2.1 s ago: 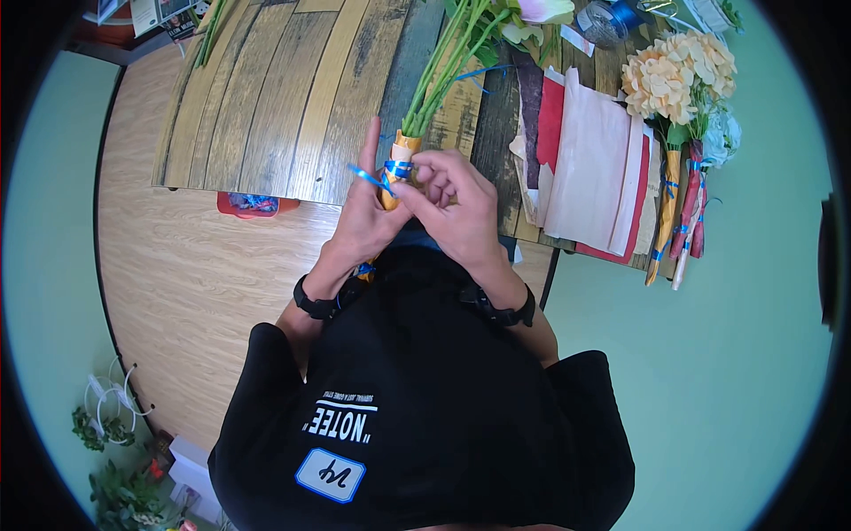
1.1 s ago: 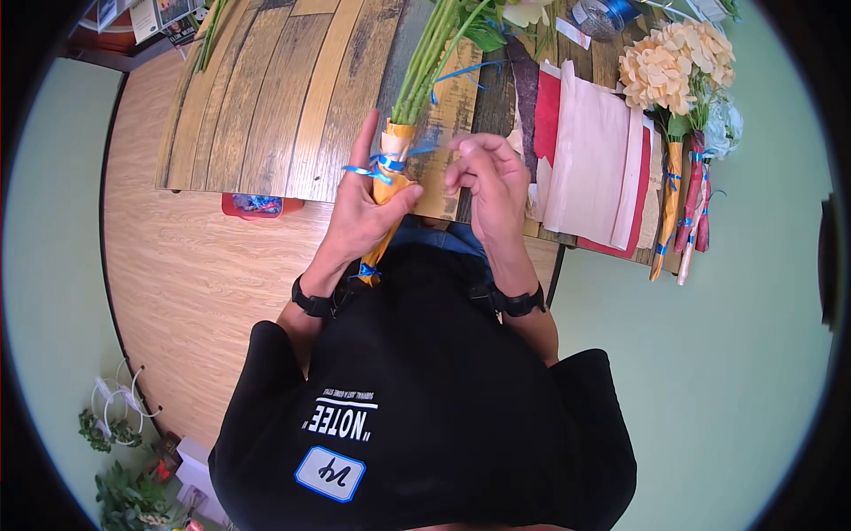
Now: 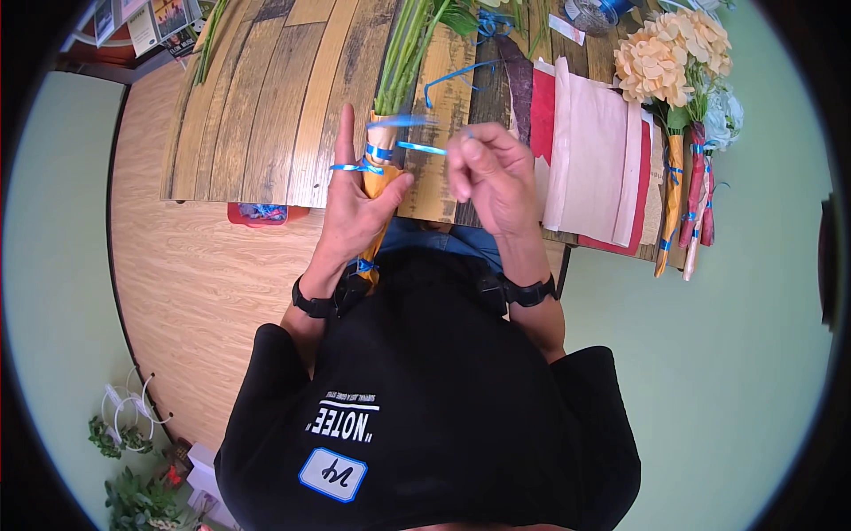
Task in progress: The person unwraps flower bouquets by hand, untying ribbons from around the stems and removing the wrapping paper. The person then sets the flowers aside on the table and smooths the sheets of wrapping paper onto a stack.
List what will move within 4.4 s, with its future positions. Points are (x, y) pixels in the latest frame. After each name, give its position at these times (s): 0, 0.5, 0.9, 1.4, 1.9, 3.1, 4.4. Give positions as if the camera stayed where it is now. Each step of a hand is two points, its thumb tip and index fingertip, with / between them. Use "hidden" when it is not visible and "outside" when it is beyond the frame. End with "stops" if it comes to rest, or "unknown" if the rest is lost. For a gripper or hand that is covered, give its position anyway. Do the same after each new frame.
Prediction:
yellow wrapping paper: (376, 192) (376, 191) (385, 190) (379, 186) (381, 185) (372, 170) (386, 173)
blue ribbon: (382, 155) (376, 152) (388, 155) (382, 147) (384, 149) (402, 100) (419, 122)
blue ribbon: (364, 265) (365, 264) (369, 263) (367, 260) (367, 258) (356, 248) (364, 253)
left hand: (409, 181)/(352, 111) (406, 176)/(346, 106) (414, 176)/(354, 106) (411, 172)/(351, 102) (414, 167)/(350, 99) (400, 158)/(340, 101) (406, 163)/(351, 108)
right hand: (473, 146)/(460, 141) (447, 149)/(462, 125) (403, 165)/(412, 150) (434, 148)/(437, 138) (397, 166)/(405, 147) (533, 98)/(521, 77) (461, 94)/(454, 92)

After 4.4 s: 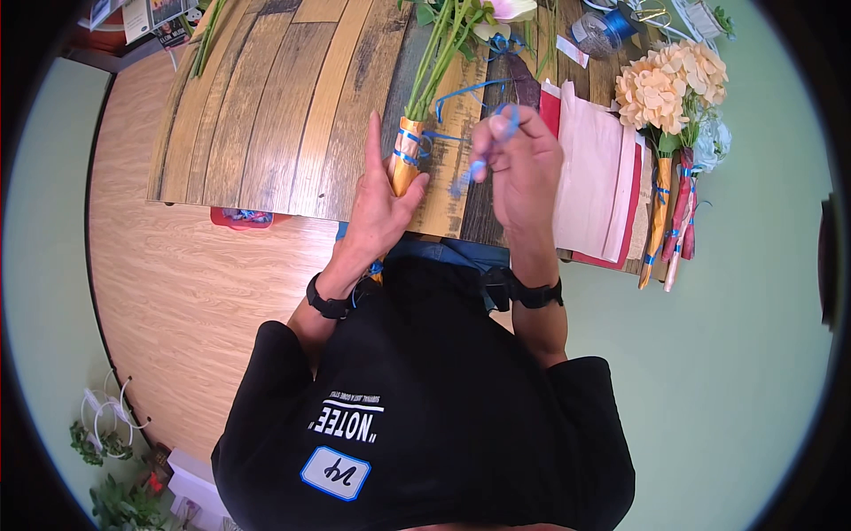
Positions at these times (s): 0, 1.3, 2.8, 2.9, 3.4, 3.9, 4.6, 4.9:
green-stemmed flower bouquet: (418, 104) (394, 91) (328, 76) (323, 70) (350, 65) (389, 69) (407, 72) (408, 69)
yellow wrapping paper: (400, 189) (384, 182) (359, 190) (361, 188) (402, 193) (439, 204) (447, 209) (438, 204)
blue ribbon: (445, 143) (437, 93) (468, 72) stops
blue ribbon: (376, 268) (369, 261) (359, 250) (364, 246) (407, 247) (435, 252) (460, 260) (441, 258)
left hand: (422, 179)/(367, 119) (410, 168)/(347, 110) (369, 137)/(349, 112) (369, 130)/(348, 108) (406, 124)/(380, 109) (439, 133)/(402, 105) (455, 140)/(426, 118) (449, 132)/(425, 112)
right hand: (494, 122)/(485, 118) (503, 104)/(497, 107) (511, 54)/(519, 42) (493, 79)/(497, 71) (410, 253)/(423, 239) (441, 252)/(450, 248) (506, 239)/(502, 240) (545, 236)/(537, 233)

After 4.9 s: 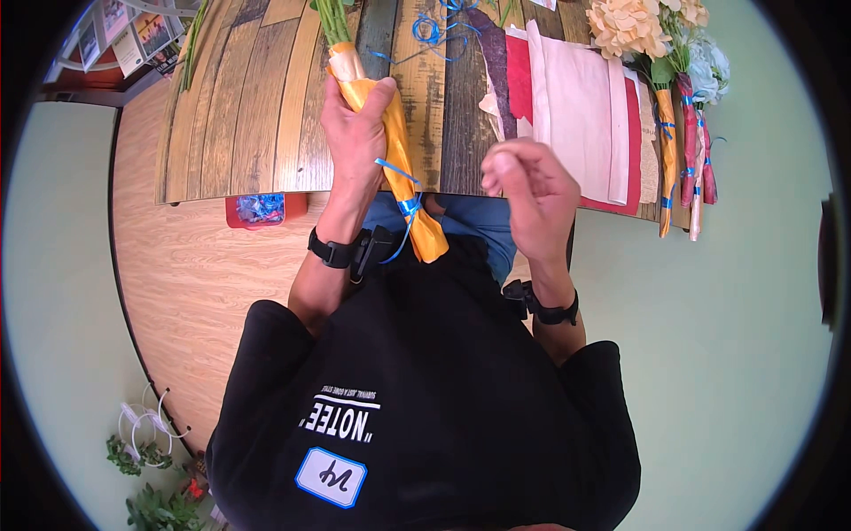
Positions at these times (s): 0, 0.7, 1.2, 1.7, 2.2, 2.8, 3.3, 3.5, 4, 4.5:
green-stemmed flower bouquet: (338, 32) (341, 31) (325, 23) (316, 24) (317, 21) (328, 21) (321, 17) (323, 16) (323, 16) (315, 14)
yellow wrapping paper: (396, 151) (393, 149) (379, 145) (372, 144) (372, 142) (384, 142) (378, 135) (383, 132) (385, 127) (372, 124)
blue ribbon: (408, 206) (402, 205) (395, 202) (389, 200) (389, 196) (397, 201) (401, 197) (401, 198) (403, 194) (410, 195)
left hand: (389, 78)/(367, 66) (390, 74)/(371, 66) (368, 62)/(355, 45) (356, 60)/(347, 41) (355, 57)/(348, 38) (372, 60)/(356, 41) (365, 53)/(350, 35) (370, 51)/(355, 35) (374, 50)/(353, 49) (363, 45)/(345, 46)
right hand: (503, 156)/(496, 156) (420, 204)/(419, 195) (433, 190)/(432, 189) (435, 203)/(431, 167) (460, 207)/(455, 210) (408, 215)/(415, 194) (460, 185)/(465, 184) (423, 202)/(431, 180) (417, 206)/(423, 198) (448, 212)/(443, 198)

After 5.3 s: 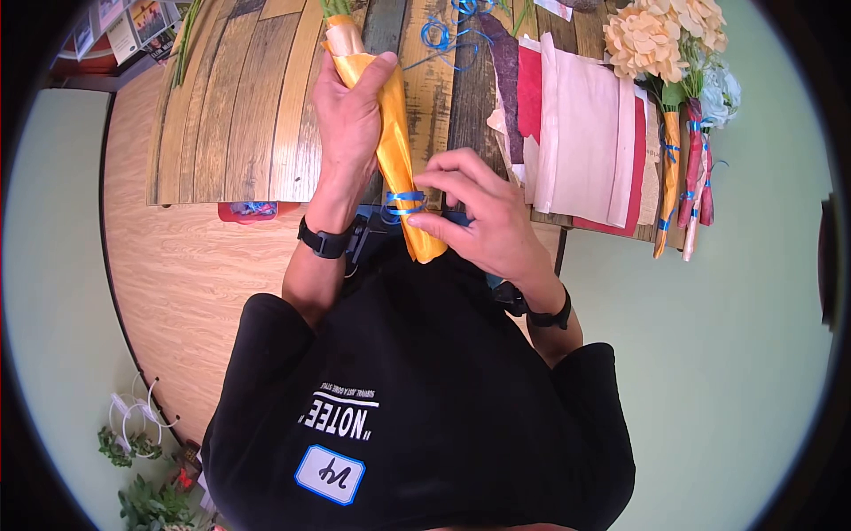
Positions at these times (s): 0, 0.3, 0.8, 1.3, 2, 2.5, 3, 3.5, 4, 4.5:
green-stemmed flower bouquet: (338, 9) (337, 11) (304, 5) (251, 1) (245, 48) (275, 48) (391, 65) (448, 61) (501, 20) (511, 27)
yellow wrapping paper: (394, 141) (396, 141) (370, 131) (335, 116) (319, 149) (328, 158) (374, 170) (416, 176) (430, 136) (407, 132)
blue ribbon: (406, 203) (405, 211) (432, 232) (561, 195) outside (460, 17) stops
left hand: (389, 55)/(369, 51) (389, 54)/(369, 49) (356, 35)/(338, 30) (302, 28)/(292, 20) (299, 85)/(275, 64) (328, 99)/(309, 91) (418, 167)/(367, 68) (457, 191)/(422, 83) (425, 169)/(404, 109) (355, 135)/(321, 100)
right hand: (419, 216)/(422, 183) (420, 228)/(425, 214) (461, 245)/(465, 237) (593, 193)/(597, 178) outside (393, 27)/(410, 17) (356, 116)/(373, 117) (398, 89)/(406, 108) (447, 34)/(450, 64) (455, 41)/(453, 66)

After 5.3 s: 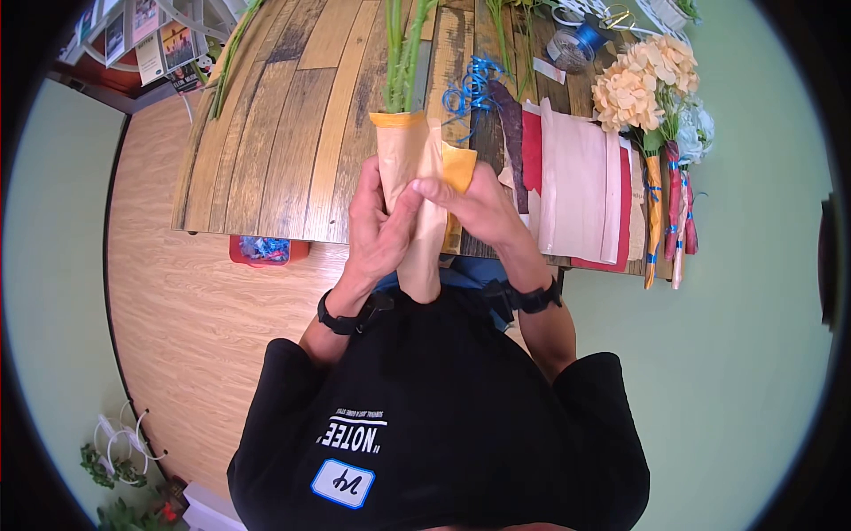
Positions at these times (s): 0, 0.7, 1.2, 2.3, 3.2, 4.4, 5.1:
green-stemmed flower bouquet: (399, 98) (385, 116) (396, 126) (375, 110) (368, 103) (400, 94) (385, 81)
yellow wrapping paper: (420, 206) (355, 261) (369, 244) (380, 242) (408, 228) (349, 236) (387, 246)
left hand: (418, 183)/(407, 160) (378, 194)/(392, 175) (371, 205)/(404, 195) (382, 212)/(380, 198) (370, 195)/(377, 183) (240, 256)/(246, 251) (409, 200)/(401, 182)
right hand: (428, 183)/(416, 176) (317, 231)/(327, 225) (386, 174)/(405, 194) (378, 149)/(382, 152) (426, 185)/(413, 184) (407, 198)/(416, 208) (398, 178)/(403, 185)

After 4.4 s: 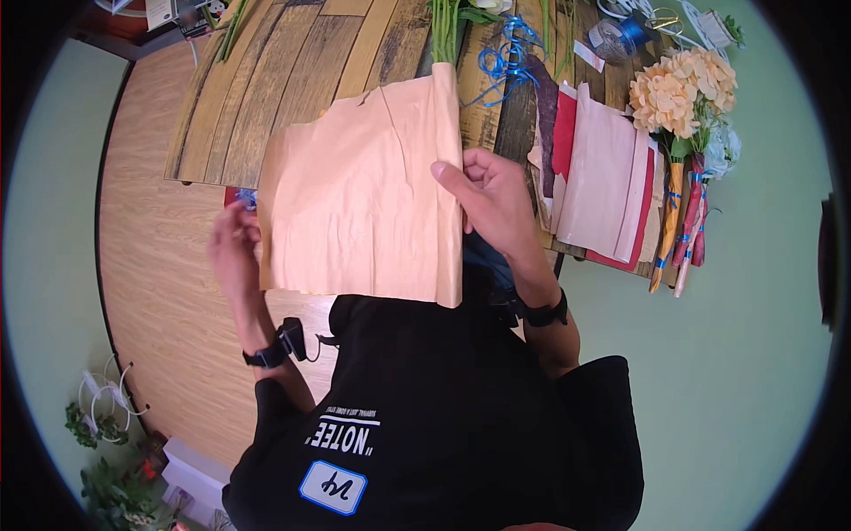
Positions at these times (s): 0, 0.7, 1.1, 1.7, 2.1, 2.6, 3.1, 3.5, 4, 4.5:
green-stemmed flower bouquet: (444, 50) (433, 32) (428, 20) (431, 46) (423, 38) (421, 32) (412, 35) (413, 49) stops
yellow wrapping paper: (366, 199) (410, 216) (412, 198) (443, 194) (417, 193) (438, 177) (449, 179) (366, 181) (377, 187) (378, 190)
left hand: (236, 211)/(244, 205) (444, 169)/(432, 147) (415, 152)/(414, 129) (424, 151)/(452, 153) (418, 153)/(449, 153) (410, 146)/(452, 140) (403, 139)/(443, 135) (405, 147)/(451, 141) (396, 162)/(421, 144) (390, 129)/(431, 125)
right hand: (437, 165)/(444, 176) (434, 142)/(434, 150) (440, 141)/(405, 153) (469, 154)/(465, 166) (414, 178)/(443, 123) (478, 138)/(449, 134) (486, 146)/(469, 141) (303, 210)/(303, 179) (424, 167)/(465, 131) (422, 156)/(420, 162)

